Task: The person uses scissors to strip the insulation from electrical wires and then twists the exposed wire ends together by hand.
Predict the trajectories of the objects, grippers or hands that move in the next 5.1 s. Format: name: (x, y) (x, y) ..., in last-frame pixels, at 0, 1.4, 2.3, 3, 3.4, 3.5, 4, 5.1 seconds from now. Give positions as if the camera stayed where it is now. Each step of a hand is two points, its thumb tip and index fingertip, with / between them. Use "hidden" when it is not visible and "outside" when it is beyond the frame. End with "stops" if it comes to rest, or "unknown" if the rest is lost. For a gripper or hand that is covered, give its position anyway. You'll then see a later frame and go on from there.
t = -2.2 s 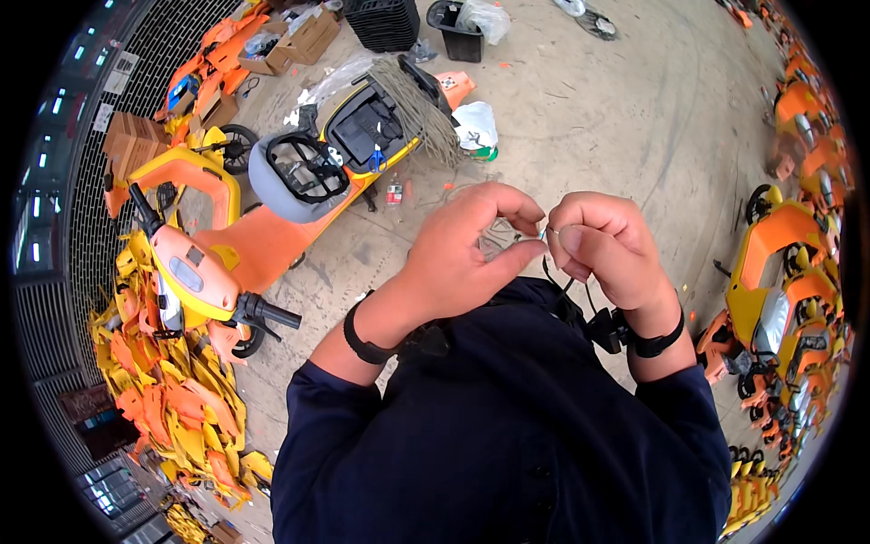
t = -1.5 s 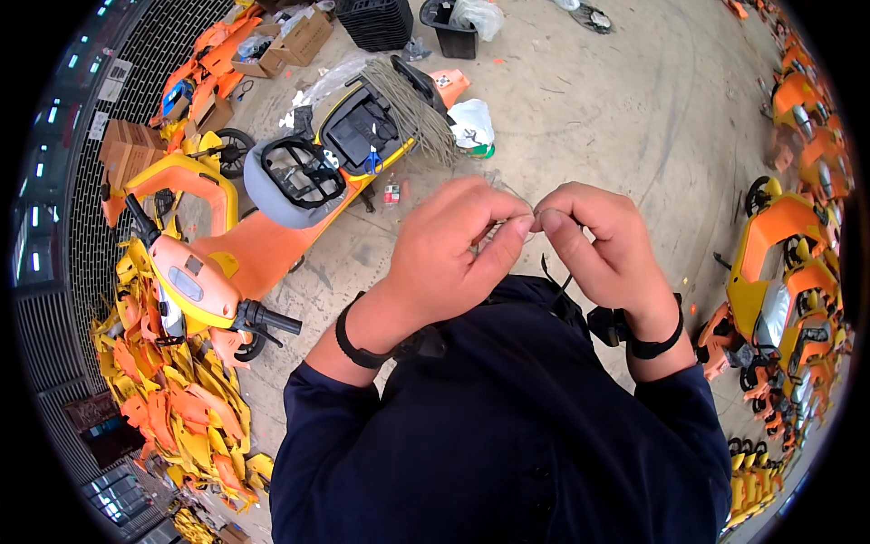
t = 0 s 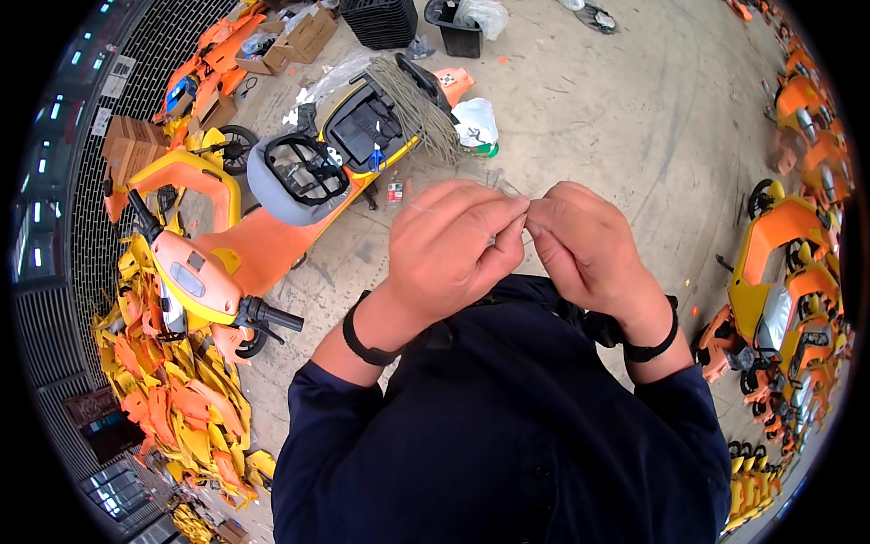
left hand: (513, 215)/(522, 199) (513, 224)/(513, 212) (514, 229)/(517, 222) (519, 230)/(519, 223) (511, 225)/(510, 213) (510, 225)/(511, 213) (508, 221)/(506, 212) (516, 223)/(518, 213)
right hand: (540, 233)/(530, 215) (541, 247)/(527, 234) (540, 247)/(532, 243) (545, 250)/(530, 238) (544, 247)/(525, 225) (544, 246)/(524, 223) (541, 246)/(523, 221) (540, 239)/(532, 236)

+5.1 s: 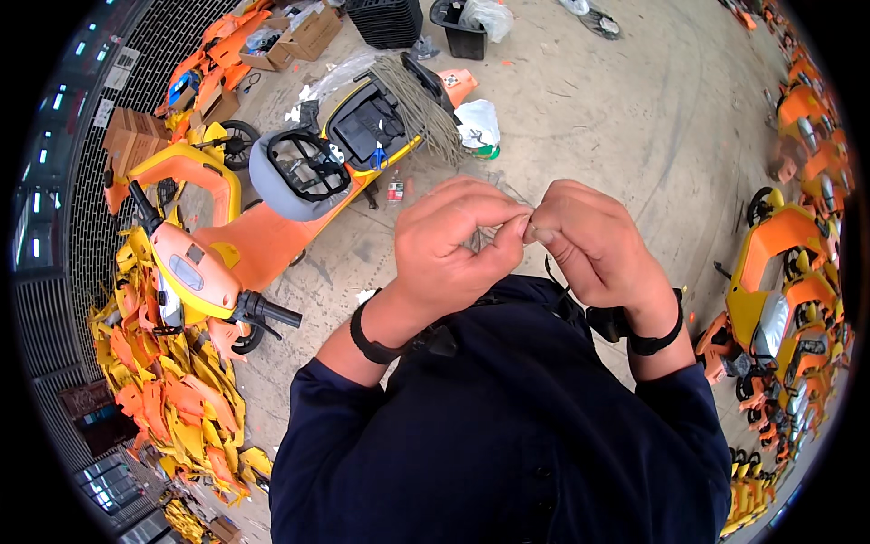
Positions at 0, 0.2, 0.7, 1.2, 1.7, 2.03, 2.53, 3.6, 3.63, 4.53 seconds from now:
thin grey wire: (530, 222) (537, 219) (529, 215) (525, 209) (531, 207) (536, 221) (528, 219) (476, 190) (471, 188) (391, 173)
left hand: (520, 220)/(523, 210) (524, 218)/(528, 210) (519, 214)/(519, 204) (515, 211)/(517, 200) (522, 217)/(533, 189) (523, 221)/(526, 207) (508, 220)/(523, 208) (463, 192)/(460, 179) (459, 191)/(457, 178) (379, 174)/(378, 165)
right hand: (544, 236)/(536, 233) (549, 233)/(541, 231) (542, 231)/(535, 228) (540, 230)/(528, 217) (551, 229)/(540, 221) (549, 231)/(541, 226) (538, 234)/(522, 225) (488, 194)/(477, 191) (484, 192)/(473, 191) (405, 186)/(391, 182)

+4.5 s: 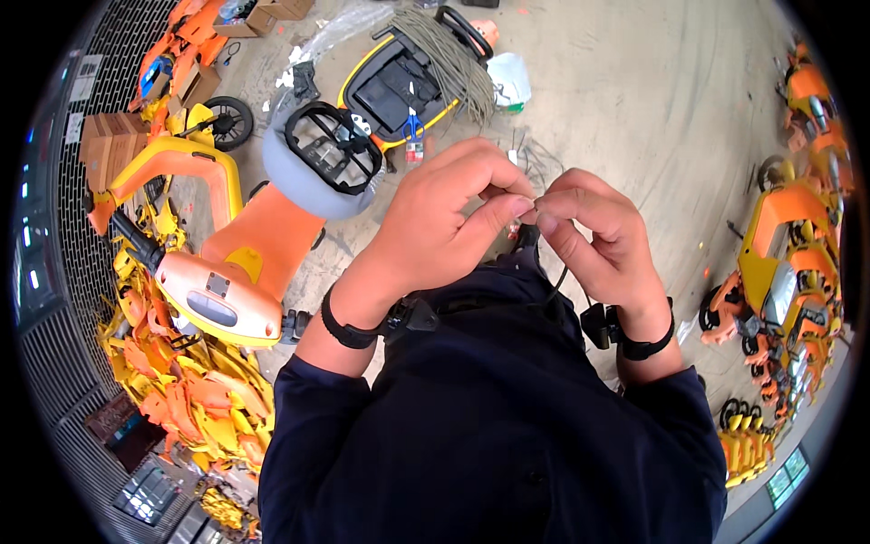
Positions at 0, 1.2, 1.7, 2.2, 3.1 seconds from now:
thin grey wire: (536, 205) (634, 193) (627, 215) (633, 240) (665, 263)
left hand: (523, 208)/(520, 196) (607, 197)/(624, 187) (589, 230)/(616, 206) (599, 239)/(618, 236) (657, 270)/(643, 274)
right hand: (550, 220)/(534, 216) (645, 212)/(641, 205) (645, 228)/(641, 226) (648, 254)/(647, 246) (671, 281)/(667, 280)

